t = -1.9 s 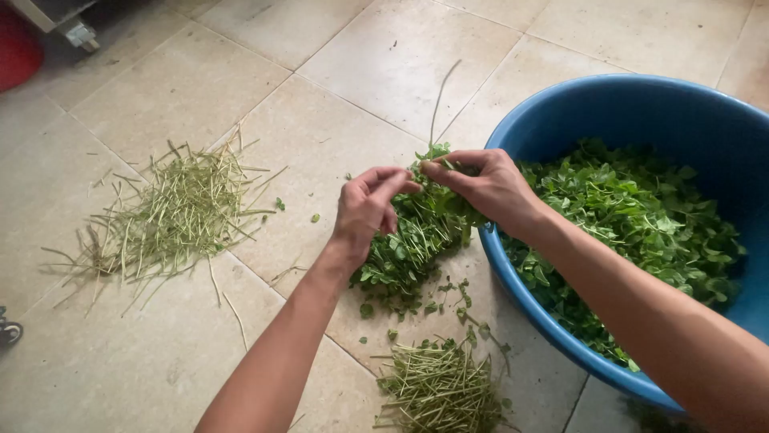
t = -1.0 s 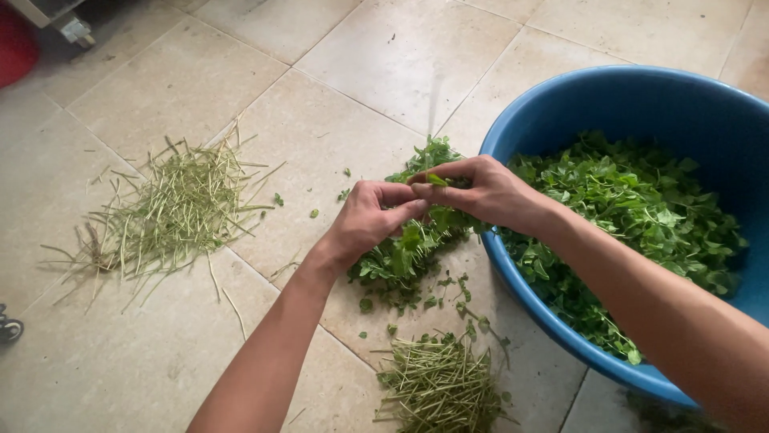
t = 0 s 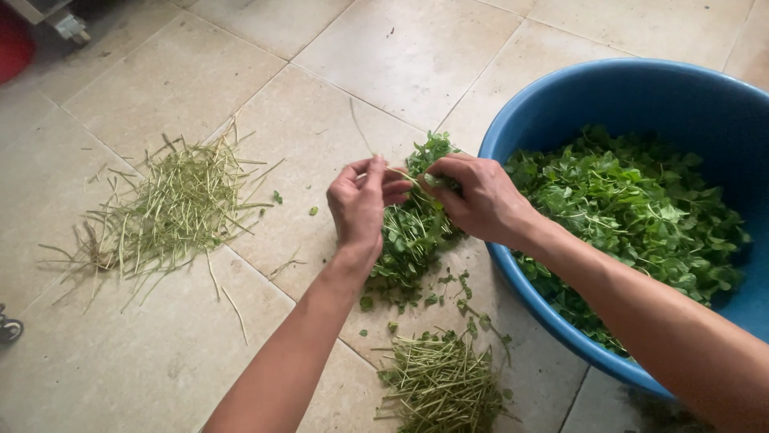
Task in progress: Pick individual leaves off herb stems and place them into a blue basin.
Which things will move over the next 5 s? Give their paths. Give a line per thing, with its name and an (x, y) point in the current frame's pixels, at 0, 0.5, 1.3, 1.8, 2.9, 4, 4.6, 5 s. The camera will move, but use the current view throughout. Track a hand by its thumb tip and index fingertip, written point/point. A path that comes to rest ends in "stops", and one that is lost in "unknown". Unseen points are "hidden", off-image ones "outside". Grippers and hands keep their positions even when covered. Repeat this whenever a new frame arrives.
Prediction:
handful of green herb leaves: (447, 188) (492, 173) (451, 195) (450, 194) (450, 185) (499, 195) (477, 210) (448, 196)
long curved herb stem: (375, 156) (315, 150) (347, 149) (359, 153) (364, 149) hidden hidden hidden
thin herb stem: hidden hidden hidden hidden hidden hidden (383, 168) (402, 173)
left hand: (373, 156)/(383, 163) (314, 144)/(312, 148) (335, 134)/(334, 141) (339, 139)/(336, 147) (380, 145)/(378, 151) (419, 218)/(425, 220) (368, 141)/(364, 145) (394, 152)/(392, 153)
right hand: (430, 193)/(429, 184) (469, 136)/(472, 150) (431, 201)/(420, 185) (421, 201)/(429, 217) (434, 178)/(429, 172) (485, 156)/(480, 160) (433, 180)/(429, 181) (418, 189)/(413, 194)

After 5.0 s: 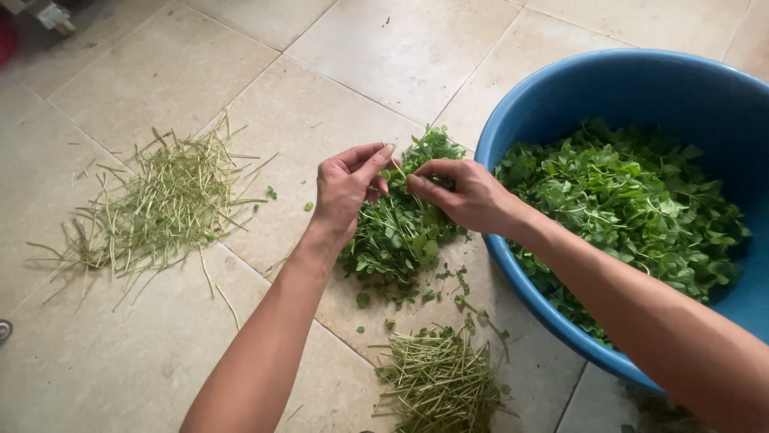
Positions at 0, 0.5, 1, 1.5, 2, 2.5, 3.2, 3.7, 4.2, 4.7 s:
handful of green herb leaves: (445, 192) (465, 201) (462, 209) (477, 203) (489, 209) (474, 215) (460, 217) (454, 223) (453, 230) (454, 203)
thin herb stem: hidden hidden hidden hidden hidden (394, 198) (394, 181) (400, 166) (378, 162) (363, 152)
left hand: (389, 147)/(387, 148) (390, 150)/(383, 142) (378, 147)/(372, 137) (303, 169)/(298, 162) (375, 213)/(383, 218) (379, 191)/(374, 188) (394, 186)/(393, 184) (405, 170)/(400, 170) (365, 147)/(361, 151) (368, 149)/(362, 154)
right hand: (414, 186)/(408, 190) (429, 180)/(419, 172) (432, 183)/(427, 184) (461, 169)/(457, 168) (462, 172)/(460, 181) (441, 184)/(434, 188) (416, 194)/(416, 194) (408, 194)/(402, 193) (412, 198)/(401, 203) (424, 165)/(429, 182)

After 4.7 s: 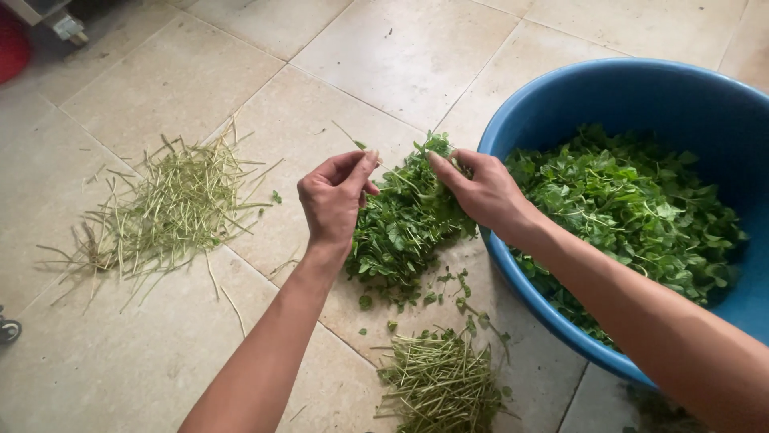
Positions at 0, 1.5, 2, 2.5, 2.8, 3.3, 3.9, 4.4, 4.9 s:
handful of green herb leaves: (457, 204) (504, 187) (515, 193) (474, 223) (461, 222) (466, 219) (491, 204) (500, 210) (469, 194)
thin herb stem: hidden hidden (431, 202) (391, 171) (389, 166) (395, 161) hidden hidden hidden
thin herb stem: hidden hidden hidden hidden hidden hidden hidden (381, 182) (424, 162)
left hand: (374, 152)/(369, 157) (443, 214)/(448, 213) (422, 205)/(427, 208) (393, 161)/(384, 160) (390, 159)/(381, 159) (400, 159)/(396, 159) (355, 181)/(355, 173) (376, 180)/(381, 180) (414, 179)/(409, 172)
right hand: (428, 167)/(433, 184) (486, 154)/(489, 162) (494, 164)/(481, 159) (429, 197)/(427, 199) (428, 193)/(424, 189) (433, 188)/(428, 194) (470, 170)/(469, 177) (478, 180)/(476, 188) (438, 156)/(439, 148)

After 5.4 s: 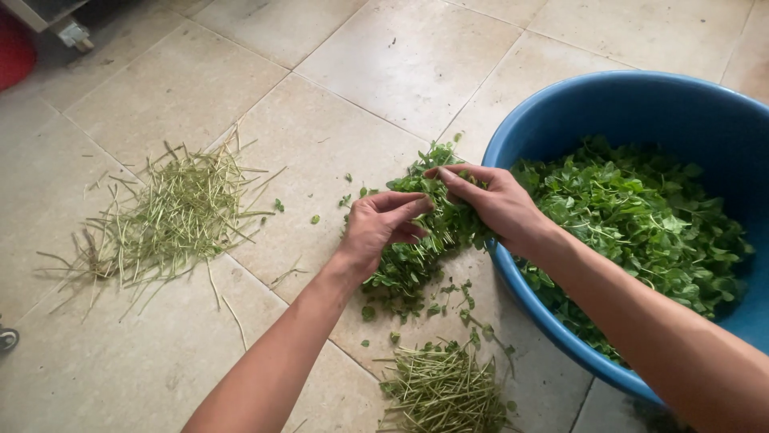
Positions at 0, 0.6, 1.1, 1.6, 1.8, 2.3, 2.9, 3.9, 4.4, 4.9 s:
handful of green herb leaves: (464, 214) (462, 240) (468, 211) (460, 235) (459, 232) (489, 217) (500, 213) (448, 221) (456, 224) (465, 223)
thin herb stem: (433, 186) (405, 183) (424, 178) (426, 191) (433, 198) hidden hidden hidden hidden hidden
thin herb stem: hidden hidden hidden hidden hidden hidden (421, 242) (409, 186) (412, 185) (412, 181)
left hand: (429, 202)/(424, 196) (409, 182)/(406, 183) (430, 207)/(427, 198) (427, 196)/(425, 191) (429, 203)/(430, 198) (258, 140)/(267, 155) (410, 250)/(422, 252) (409, 176)/(402, 170) (411, 173)/(403, 168) (404, 165)/(398, 161)
right hand: (437, 174)/(431, 174) (437, 219)/(427, 219) (441, 171)/(436, 179) (433, 218)/(426, 218) (435, 212)/(431, 214) (469, 186)/(465, 186) (485, 181)/(487, 194) (417, 205)/(414, 204) (419, 192)/(419, 200) (431, 195)/(427, 196)

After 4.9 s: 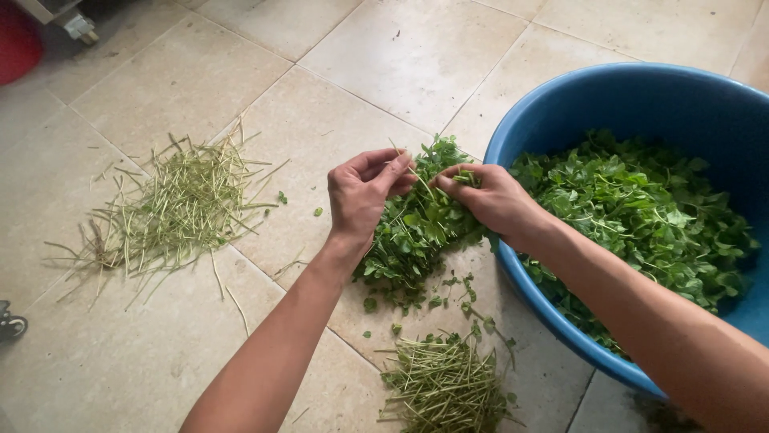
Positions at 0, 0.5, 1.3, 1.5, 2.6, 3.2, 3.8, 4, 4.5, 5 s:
handful of green herb leaves: (466, 214) (467, 221) (491, 219) (494, 212) (466, 224) (468, 197) (501, 208) (497, 205) (510, 208) (501, 214)
thin herb stem: hidden hidden hidden (414, 198) (427, 170) (437, 199) hidden hidden hidden hidden
thin herb stem: hidden hidden hidden hidden hidden hidden hidden hidden (425, 207) (423, 186)
left hand: (406, 155)/(400, 152) (402, 154)/(396, 154) (394, 220)/(395, 222) (400, 203)/(405, 203) (431, 169)/(425, 170) (436, 210)/(437, 201) (206, 172)/(190, 178) (341, 194)/(342, 188) (412, 214)/(421, 217) (409, 180)/(409, 175)
right hand: (433, 186)/(429, 187) (434, 195)/(433, 196) (467, 189)/(464, 198) (457, 188)/(457, 188) (448, 198)/(442, 200) (442, 202)/(443, 199) (484, 186)/(482, 197) (479, 181)/(473, 186) (482, 186)/(475, 183) (473, 190)/(468, 192)

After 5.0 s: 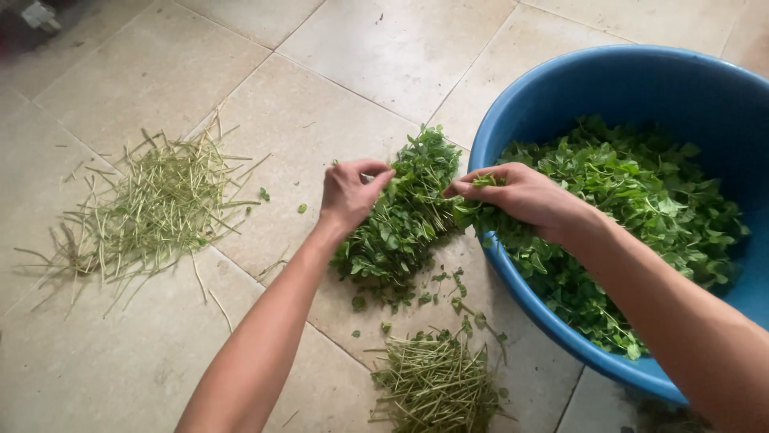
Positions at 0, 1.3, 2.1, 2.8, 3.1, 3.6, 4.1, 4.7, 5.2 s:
handful of green herb leaves: (487, 213) (486, 191) (506, 195) (463, 196) (462, 203) (473, 199) (450, 239) (453, 210) (462, 218)
thin herb stem: hidden hidden (423, 200) (426, 204) (420, 209) (396, 195) (389, 179) (397, 177) (412, 180)
left hand: (392, 176)/(392, 171) (252, 161)/(247, 158) (419, 204)/(418, 204) (416, 210)/(420, 199) (409, 213)/(413, 202) (386, 196)/(387, 187) (384, 162)/(374, 165) (394, 166)/(382, 167) (402, 177)/(393, 175)
right hand: (456, 189)/(452, 190) (481, 164)/(477, 169) (496, 160)/(489, 171) (430, 157)/(430, 163) (421, 183)/(415, 162) (448, 182)/(445, 193) (416, 215)/(409, 220) (415, 182)/(415, 176) (428, 183)/(424, 186)

